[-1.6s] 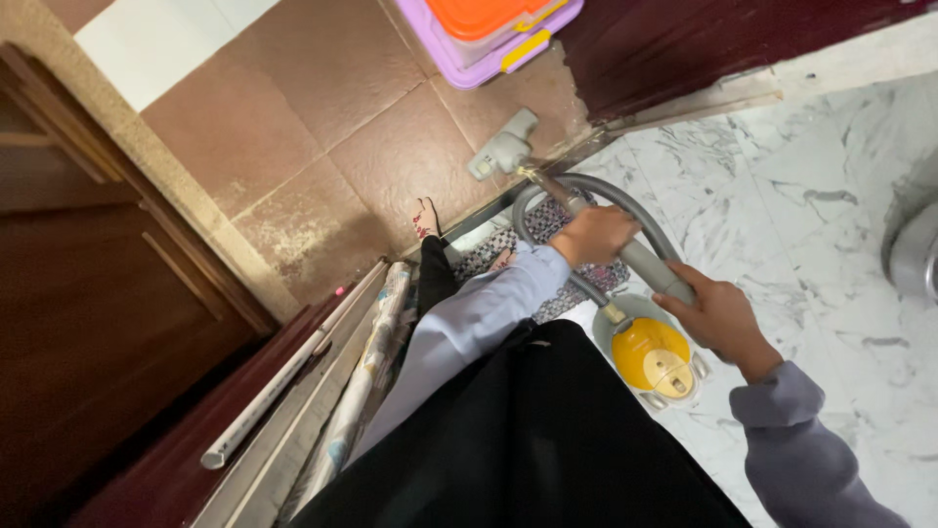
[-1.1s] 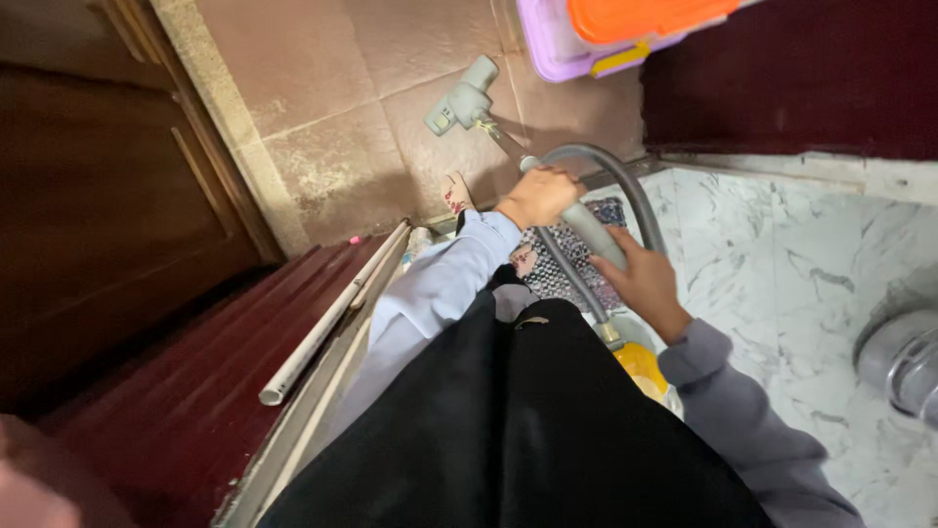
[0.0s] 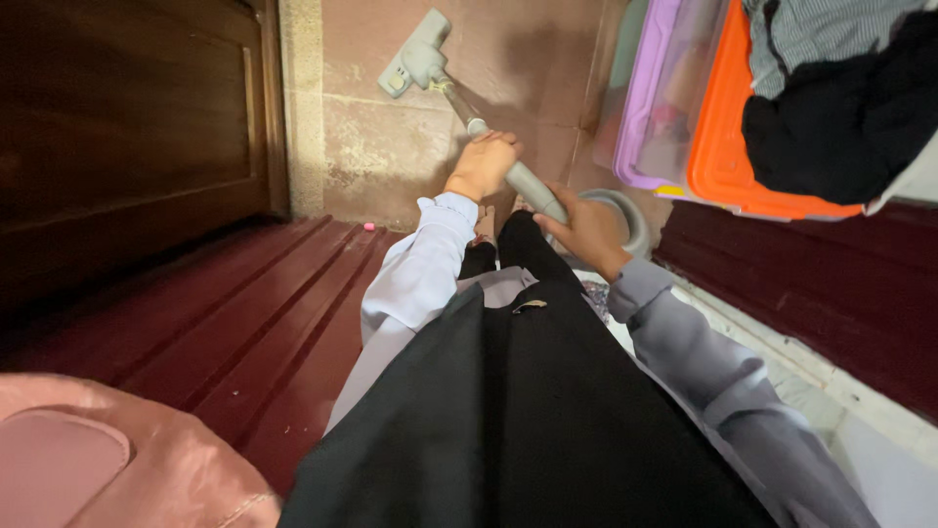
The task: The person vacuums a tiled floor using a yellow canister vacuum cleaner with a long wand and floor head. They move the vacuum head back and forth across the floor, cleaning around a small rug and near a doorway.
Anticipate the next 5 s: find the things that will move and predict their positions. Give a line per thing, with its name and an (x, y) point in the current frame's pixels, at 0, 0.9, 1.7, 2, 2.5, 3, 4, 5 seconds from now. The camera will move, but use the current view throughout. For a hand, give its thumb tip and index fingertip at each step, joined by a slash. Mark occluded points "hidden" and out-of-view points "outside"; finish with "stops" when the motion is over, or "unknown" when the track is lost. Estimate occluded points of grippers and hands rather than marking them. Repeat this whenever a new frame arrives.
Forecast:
grey vacuum wand with floor head: (475, 126) (461, 74) (441, 31) (393, 8) (380, 17) (435, 29) (481, 21) (373, 3)
left hand: (502, 163)/(515, 157) (503, 116)/(509, 100) (476, 84)/(483, 65) (430, 61)/(435, 42) (418, 60)/(423, 44) (480, 60)/(486, 45) (529, 55)/(534, 29) (416, 47)/(420, 27)
right hand: (536, 219)/(545, 183) (555, 141)/(551, 97) (538, 93)/(528, 53) (486, 63)/(475, 27) (470, 68)/(460, 32) (541, 71)/(528, 34) (594, 58)/(586, 17) (471, 48)/(457, 9)

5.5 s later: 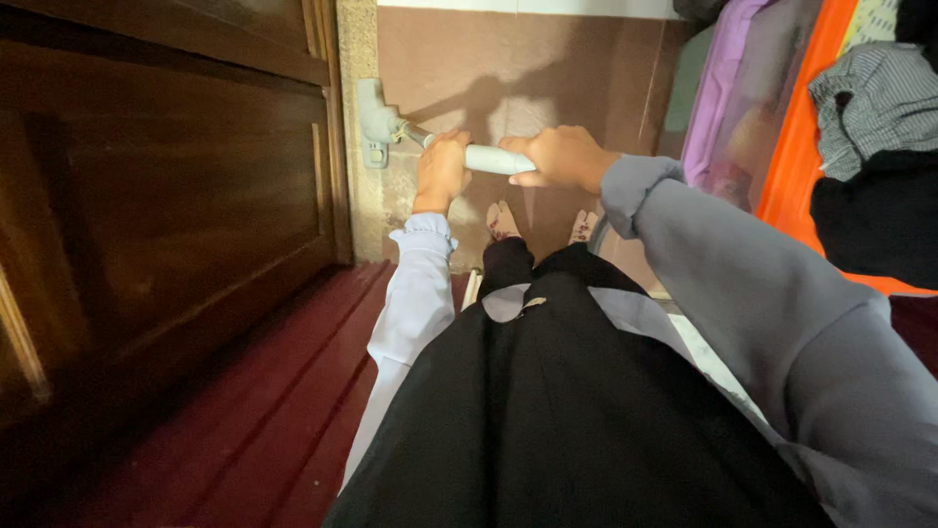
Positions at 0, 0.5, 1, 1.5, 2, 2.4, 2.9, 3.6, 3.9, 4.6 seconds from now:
grey vacuum wand with floor head: (428, 141) (541, 147) (578, 122) (487, 61) (476, 61) (568, 92) (622, 91) outside outside (585, 113)
left hand: (463, 164)/(470, 147) (576, 163)/(586, 148) (610, 148)/(626, 129) (513, 99)/(524, 81) (504, 92)/(511, 78) (591, 126)/(606, 110) (631, 131)/(640, 129) (567, 9)/outside (572, 24)/(543, 6) (605, 146)/(572, 118)
right hand: (514, 184)/(499, 148) (651, 193)/(639, 153) (685, 183)/(681, 141) (573, 118)/(569, 79) (560, 120)/(557, 81) (658, 163)/(659, 122) (670, 196)/(685, 167) (604, 67)/(626, 37) (587, 99)/(611, 63) (619, 218)/(635, 191)

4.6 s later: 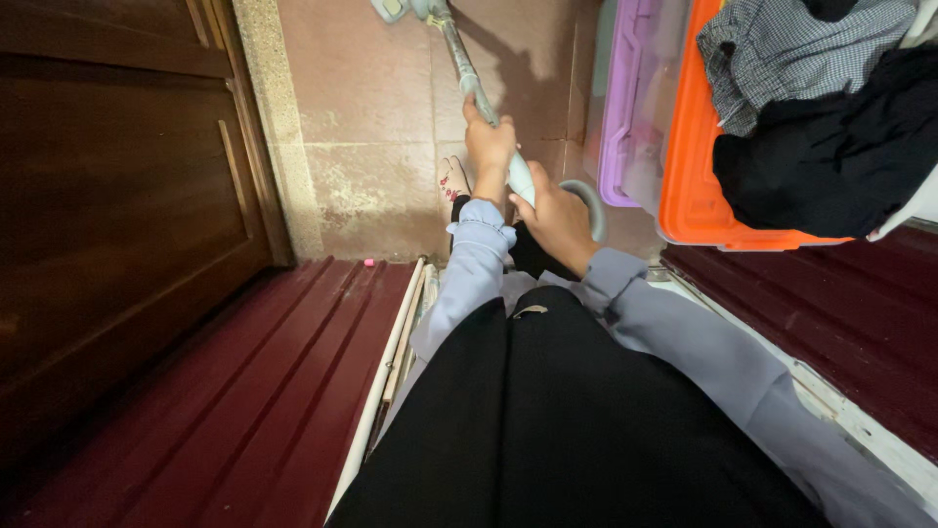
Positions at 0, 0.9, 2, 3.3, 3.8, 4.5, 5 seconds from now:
grey vacuum wand with floor head: (471, 85) outside (561, 74) (566, 74) (563, 98) (560, 20) (540, 117)
left hand: (504, 118)/(467, 91) outside (578, 117)/(550, 75) (572, 119)/(550, 76) (568, 151)/(542, 111) (564, 75)/(537, 33) (557, 164)/(524, 130)
right hand: (513, 195)/(527, 165) (420, 42)/(445, 5) (562, 192)/(597, 170) (563, 196)/(590, 190) (563, 224)/(590, 206) (564, 146)/(592, 133) (558, 239)/(581, 217)

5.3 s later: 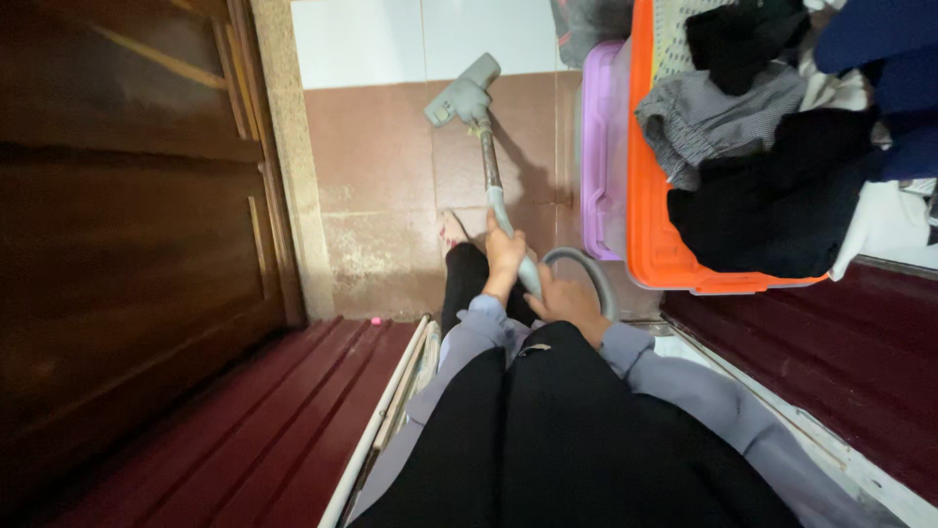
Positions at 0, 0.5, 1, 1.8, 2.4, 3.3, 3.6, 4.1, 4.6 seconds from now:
grey vacuum wand with floor head: (494, 194) (455, 154) (378, 66) (419, 112) (369, 89) (345, 99) (385, 142) (374, 127) (294, 69)
left hand: (519, 231)/(486, 204) (481, 185)/(453, 168) (399, 136)/(402, 87) (462, 166)/(470, 151) (416, 143)/(419, 128) (395, 144)/(396, 136) (432, 183)/(436, 176) (422, 166)/(428, 157) (343, 113)/(345, 106)
right hand: (527, 301)/(540, 269) (498, 247)/(510, 223) (434, 153)/(445, 128) (504, 186)/(489, 142) (444, 162)/(434, 119) (422, 171)/(408, 128) (461, 212)/(449, 168) (450, 194)/(439, 151) (368, 134)/(354, 93)

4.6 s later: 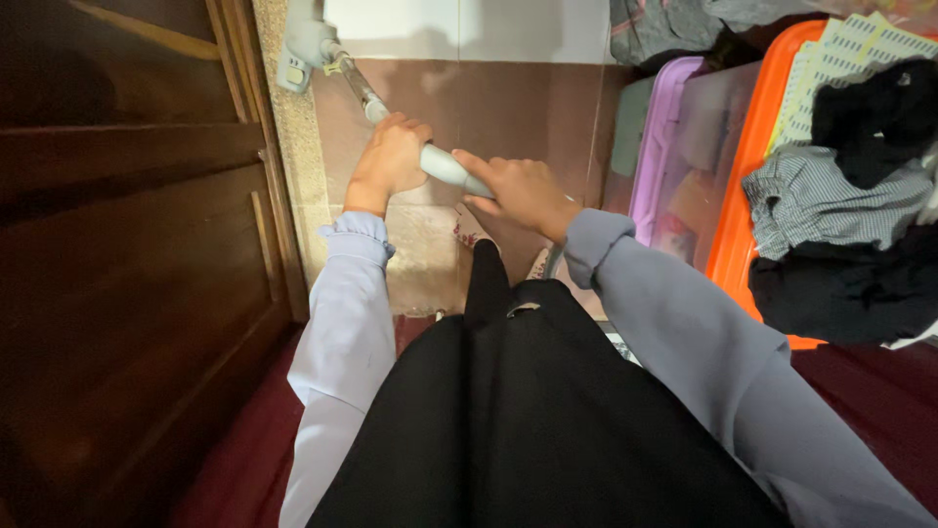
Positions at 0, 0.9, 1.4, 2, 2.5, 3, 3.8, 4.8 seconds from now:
grey vacuum wand with floor head: (375, 110) (438, 169) (501, 212) (436, 123) (418, 58) outside outside outside
left hand: (421, 156)/(425, 149) (476, 205)/(484, 197) (534, 246)/(540, 239) (469, 172)/(479, 157) (453, 112)/(460, 103) (443, 5)/outside (454, 38)/(464, 24) (449, 5)/outside
right hand: (468, 201)/(455, 153) (524, 257)/(524, 215) (569, 314)/(581, 275) (499, 235)/(514, 199) (484, 179)/(503, 146) (480, 70)/(502, 34) (482, 104)/(506, 66) (475, 72)/(500, 36)

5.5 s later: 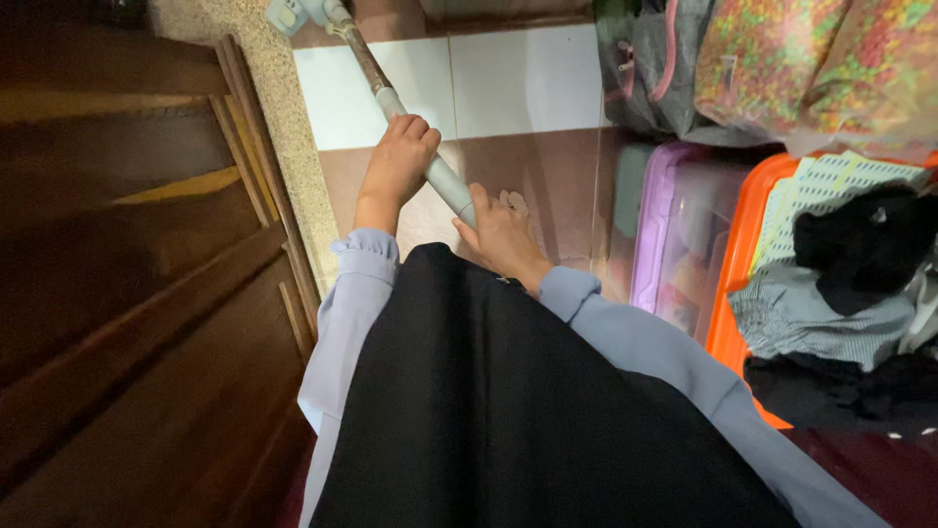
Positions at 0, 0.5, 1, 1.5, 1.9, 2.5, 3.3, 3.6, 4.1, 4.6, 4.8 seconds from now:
grey vacuum wand with floor head: (388, 100) (422, 220) (401, 232) (353, 155) (361, 135) (419, 221) (426, 190) (441, 187) (523, 225) (521, 194) (500, 175)
left hand: (423, 154)/(431, 143) (452, 259)/(461, 250) (429, 272)/(437, 260) (385, 203)/(390, 193) (392, 188)/(399, 174) (448, 260)/(454, 252) (440, 214)/(436, 187) (453, 201)/(439, 182) (550, 240)/(512, 218) (553, 195)/(512, 178) (534, 169)/(498, 154)
right hand: (455, 221)/(474, 187) (480, 331)/(499, 295) (460, 337)/(473, 304) (426, 264)/(432, 226) (437, 243)/(444, 205) (484, 321)/(495, 285) (486, 294)/(502, 263) (501, 291)/(518, 258) (598, 341)/(613, 306) (619, 304)/(629, 268) (608, 274)/(614, 230)

